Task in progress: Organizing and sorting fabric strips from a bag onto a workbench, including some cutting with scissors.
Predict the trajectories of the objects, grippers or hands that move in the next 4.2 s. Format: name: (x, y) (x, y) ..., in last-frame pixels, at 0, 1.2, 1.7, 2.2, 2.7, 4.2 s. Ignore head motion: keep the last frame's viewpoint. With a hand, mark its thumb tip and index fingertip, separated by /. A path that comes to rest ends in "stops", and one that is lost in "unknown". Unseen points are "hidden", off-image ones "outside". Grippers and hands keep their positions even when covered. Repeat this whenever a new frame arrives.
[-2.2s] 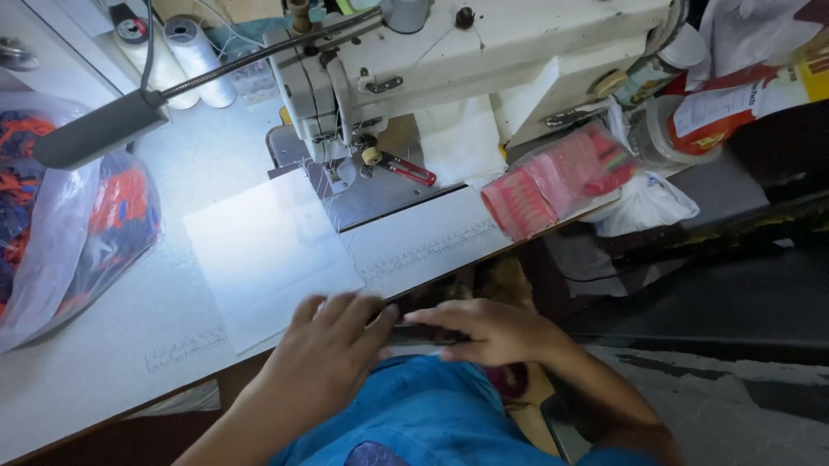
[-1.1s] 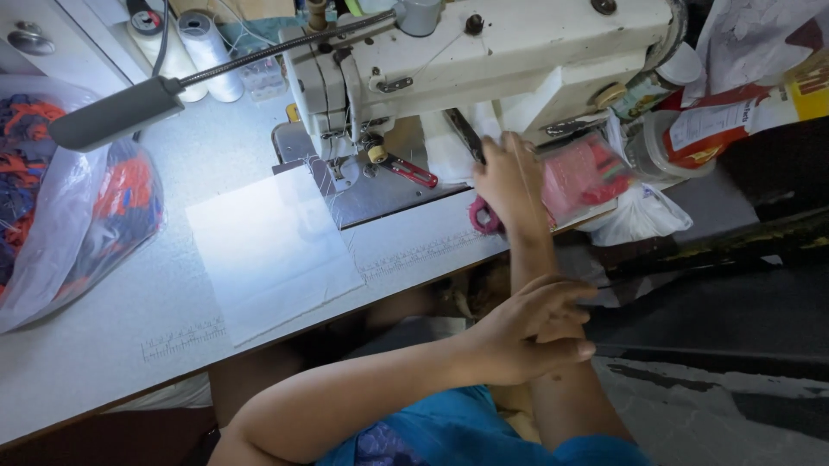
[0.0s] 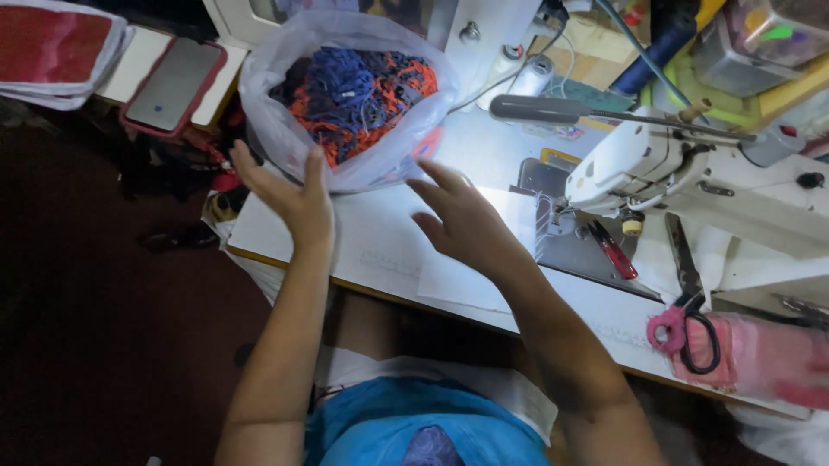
white fabric square: (477, 252) (477, 252) (477, 252) (448, 221) (476, 240) (476, 240)
small bundle of blue and orange fabric strips: (343, 84) (354, 94) (372, 42) (363, 32) (421, 113) (449, 234)
left hand: (325, 153)/(240, 144) (318, 156)/(278, 129) (408, 201)/(392, 176) (423, 241)/(417, 215) (350, 102)/(372, 72) (392, 158)/(391, 138)
right hand: (416, 215)/(408, 182) (324, 138)/(327, 92) (357, 71)/(370, 17) (369, 24)/(394, 18) (410, 94)/(413, 83) (479, 255)/(479, 251)

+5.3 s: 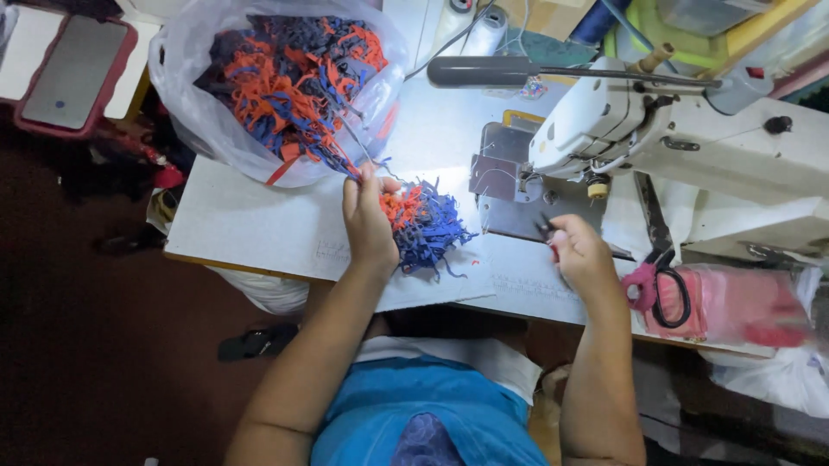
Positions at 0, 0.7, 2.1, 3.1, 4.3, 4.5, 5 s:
large scissors with pink and black handles: (659, 255) (659, 255) (660, 257) (527, 263) (437, 204) stops
small red thread snips: (554, 241) hidden (590, 235) stops
left hand: (362, 171)/(372, 171) (376, 191)/(378, 181) (350, 201)/(372, 200) (352, 206)/(372, 210) (361, 216)/(374, 226) stops
right hand: (557, 233)/(545, 232) (521, 222)/(529, 211) (639, 297)/(654, 299) (540, 312)/(545, 286) (470, 242)/(492, 215) (471, 241)/(492, 219) (475, 252)/(494, 220)

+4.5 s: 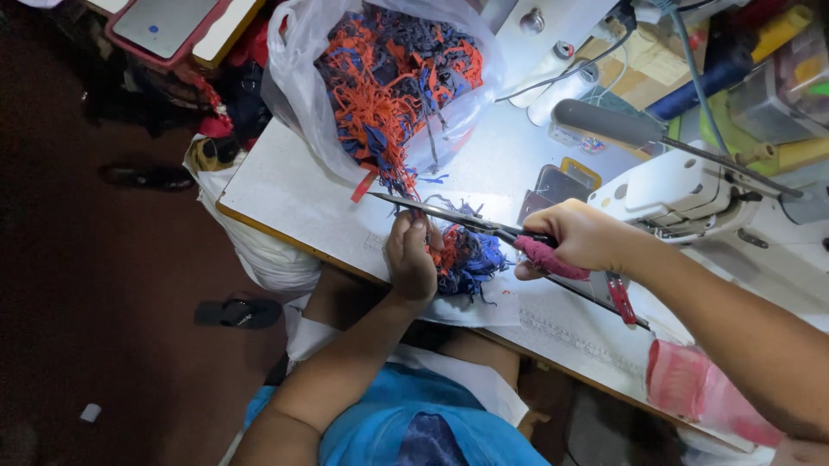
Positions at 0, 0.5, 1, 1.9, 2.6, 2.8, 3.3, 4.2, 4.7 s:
large scissors with pink and black handles: (503, 233) (508, 233) (532, 251) (629, 341) (676, 326) (674, 326) stops
small bundle of blue and orange fabric strips: (462, 256) (464, 259) (471, 256) (481, 257) (472, 260) (472, 260) (472, 260) (465, 257) (477, 258)
left hand: (420, 222)/(429, 236) (423, 225)/(430, 240) (446, 236)/(449, 253) (493, 276)/(493, 231) (389, 146)/(396, 140) (366, 34)/(379, 36) (420, 132)/(431, 128) (410, 200)/(411, 205) (433, 180)/(435, 190)
right hand: (520, 274)/(546, 258) (527, 286)/(550, 260) (557, 298)/(584, 283) (594, 372)/(631, 386) (662, 348)/(679, 351) (652, 357)/(666, 350) (663, 356)/(673, 351) (460, 270)/(472, 236) (479, 272)/(494, 240)

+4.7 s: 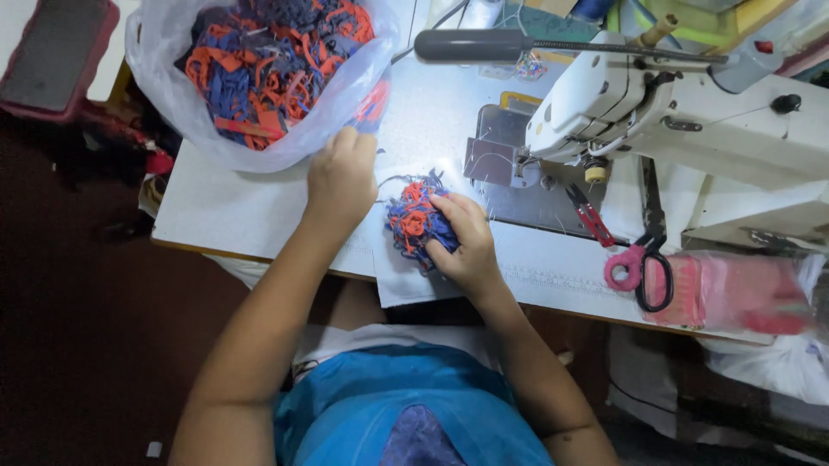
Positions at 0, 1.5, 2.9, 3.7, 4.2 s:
small bundle of blue and orange fabric strips: (421, 221) (409, 233) (402, 224) (396, 217) (398, 211)
left hand: (360, 155)/(364, 165) (375, 206)/(373, 195) (351, 207)/(363, 191) (366, 191)/(355, 163) (365, 176)/(358, 163)
right hand: (431, 235)/(433, 199) (455, 237)/(453, 222) (404, 187)/(405, 179) (385, 188)/(380, 174) (391, 165)/(388, 159)

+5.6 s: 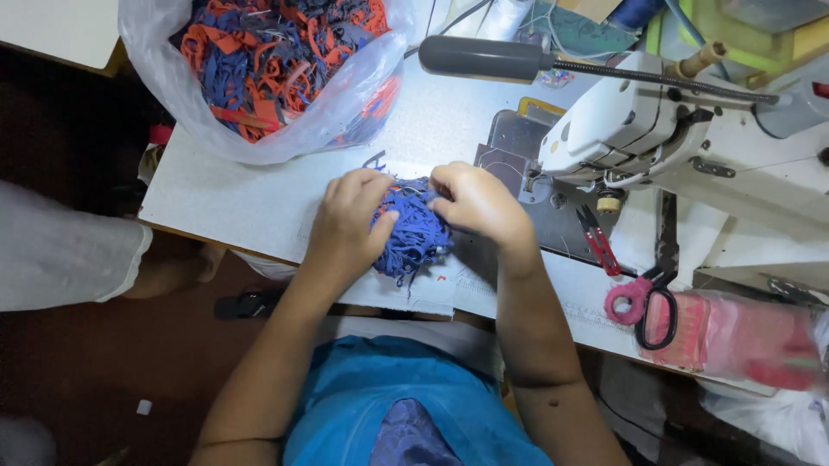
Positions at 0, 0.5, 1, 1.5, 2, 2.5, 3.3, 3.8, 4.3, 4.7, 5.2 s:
white fabric square: (402, 246) (402, 246) (402, 246) (402, 246) (402, 246) (402, 246) (402, 246) (402, 246) (397, 244) (394, 235) (394, 221)
small bundle of blue and orange fabric strips: (405, 227) (401, 226) (396, 224) (398, 215) (400, 214) (398, 216) (389, 211) (392, 206) (398, 218) (390, 212) (389, 204)
left hand: (392, 214)/(392, 182) (373, 185)/(372, 177) (368, 192)/(378, 164) (357, 181)/(360, 169) (382, 180)/(381, 165) (368, 166)/(369, 150) (321, 223)/(323, 192) (360, 215)/(357, 190) (349, 241)/(357, 213) (362, 241)/(364, 221) (402, 212)/(411, 187)
right hand: (431, 202)/(436, 195) (444, 195)/(452, 198) (424, 196)/(417, 178) (429, 173)/(425, 162) (422, 181)/(422, 164) (424, 177)/(422, 162) (432, 195)/(431, 186) (389, 258)/(383, 225) (432, 240)/(427, 241) (424, 238)/(409, 232) (430, 225)/(429, 209)

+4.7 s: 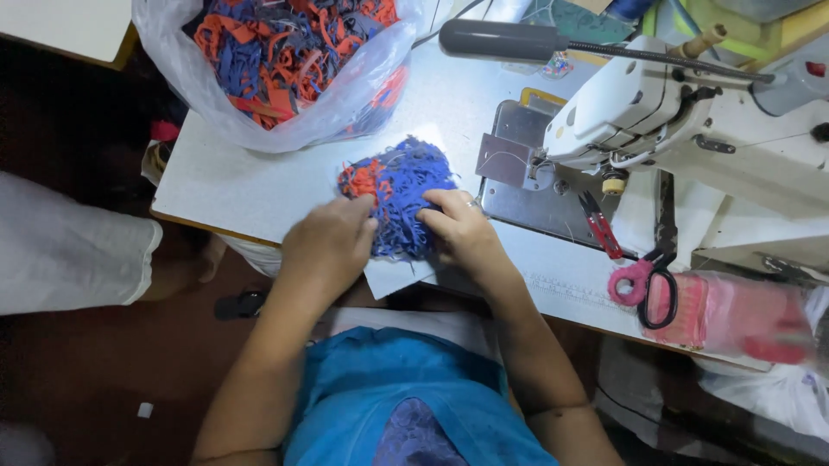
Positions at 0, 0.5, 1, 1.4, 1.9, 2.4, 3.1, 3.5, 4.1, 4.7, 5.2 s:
small bundle of blue and orange fabric strips: (399, 197) (397, 190) (404, 194) (399, 193) (403, 188) (402, 197) (403, 197) (398, 193) (403, 190) (399, 195) (411, 208)
left hand: (373, 225)/(373, 206) (410, 198)/(418, 173) (406, 199)/(417, 168) (416, 226)/(421, 192) (380, 192)/(404, 170) (384, 190)/(407, 169) (384, 183)/(395, 145) (400, 197)/(403, 189) (420, 248)/(425, 230) (415, 275)/(407, 239) (353, 240)/(346, 225)
right hand: (432, 222)/(417, 216) (437, 210)/(436, 194) (460, 223)/(457, 204) (440, 180)/(434, 170) (397, 236)/(397, 217) (395, 264)/(392, 270) (395, 258)/(396, 259) (418, 227)/(416, 212) (456, 233)/(453, 225) (437, 253)/(426, 242) (429, 262)/(427, 233)

